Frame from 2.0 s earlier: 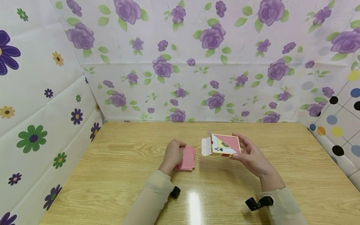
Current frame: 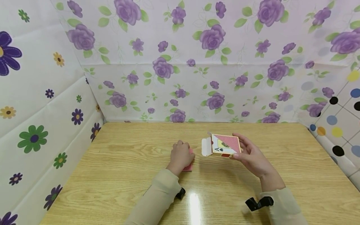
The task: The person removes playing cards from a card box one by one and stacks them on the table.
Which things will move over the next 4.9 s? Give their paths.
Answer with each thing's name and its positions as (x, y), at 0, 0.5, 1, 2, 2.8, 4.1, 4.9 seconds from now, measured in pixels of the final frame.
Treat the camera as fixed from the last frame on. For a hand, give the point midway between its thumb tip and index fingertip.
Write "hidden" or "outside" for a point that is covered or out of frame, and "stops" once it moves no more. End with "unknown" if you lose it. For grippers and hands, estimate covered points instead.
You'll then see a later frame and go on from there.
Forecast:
left hand: (189, 151) (188, 151) (189, 149) (189, 147) (187, 142) (196, 143) (203, 148)

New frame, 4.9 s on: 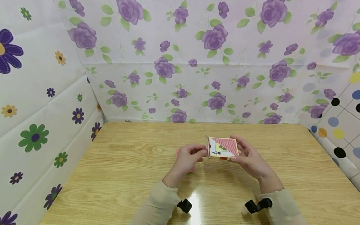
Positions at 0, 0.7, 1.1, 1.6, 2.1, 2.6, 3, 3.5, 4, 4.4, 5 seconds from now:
red-backed playing card: hidden hidden hidden (206, 148) (205, 148) (204, 146) (202, 145) (199, 143) (195, 143) (194, 145) (193, 149)
left hand: (204, 148) (205, 150) (205, 150) (202, 149) (200, 147) (196, 145) (192, 143) (186, 139) (182, 138) stops

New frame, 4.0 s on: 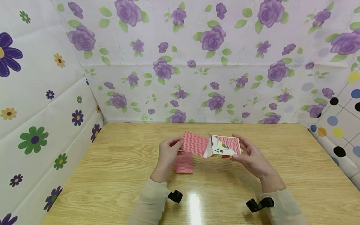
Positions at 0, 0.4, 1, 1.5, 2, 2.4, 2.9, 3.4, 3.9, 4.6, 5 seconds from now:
red-backed playing card: (195, 144) (194, 145) (192, 149) (191, 151) (189, 154) (185, 157) (184, 159) stops
left hand: (182, 139) (181, 139) (181, 140) (180, 140) (179, 143) (177, 144) (178, 146) stops

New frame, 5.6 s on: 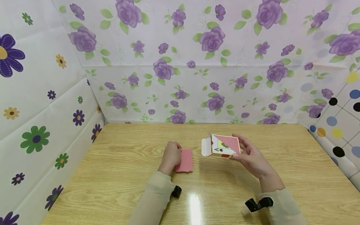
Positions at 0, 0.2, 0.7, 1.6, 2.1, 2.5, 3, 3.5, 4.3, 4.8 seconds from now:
left hand: (179, 148) (179, 148) (180, 145) (186, 142) (190, 142) (191, 143) (193, 142) (196, 143) (199, 144) (201, 146)

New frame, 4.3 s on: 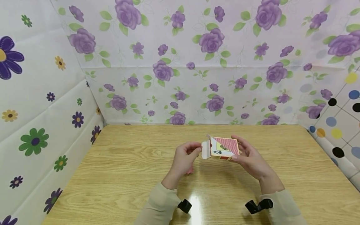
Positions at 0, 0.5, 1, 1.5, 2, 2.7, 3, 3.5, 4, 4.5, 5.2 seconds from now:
left hand: (199, 146) (201, 148) (203, 149) (204, 149) (204, 150) (202, 149) (201, 149) (200, 148) (197, 147) (195, 145) (191, 143)

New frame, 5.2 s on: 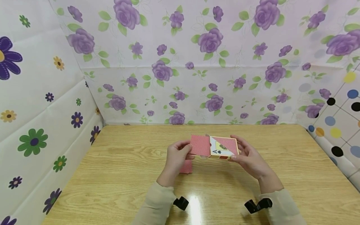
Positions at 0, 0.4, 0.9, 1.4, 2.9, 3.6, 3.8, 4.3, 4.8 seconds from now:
red-backed playing card: (200, 145) (200, 145) (199, 145) (198, 144) (190, 148) (186, 149) (185, 150) (183, 151) (182, 153)
left hand: (190, 143) (189, 142) (187, 143) (185, 142) (178, 138) (176, 137) stops

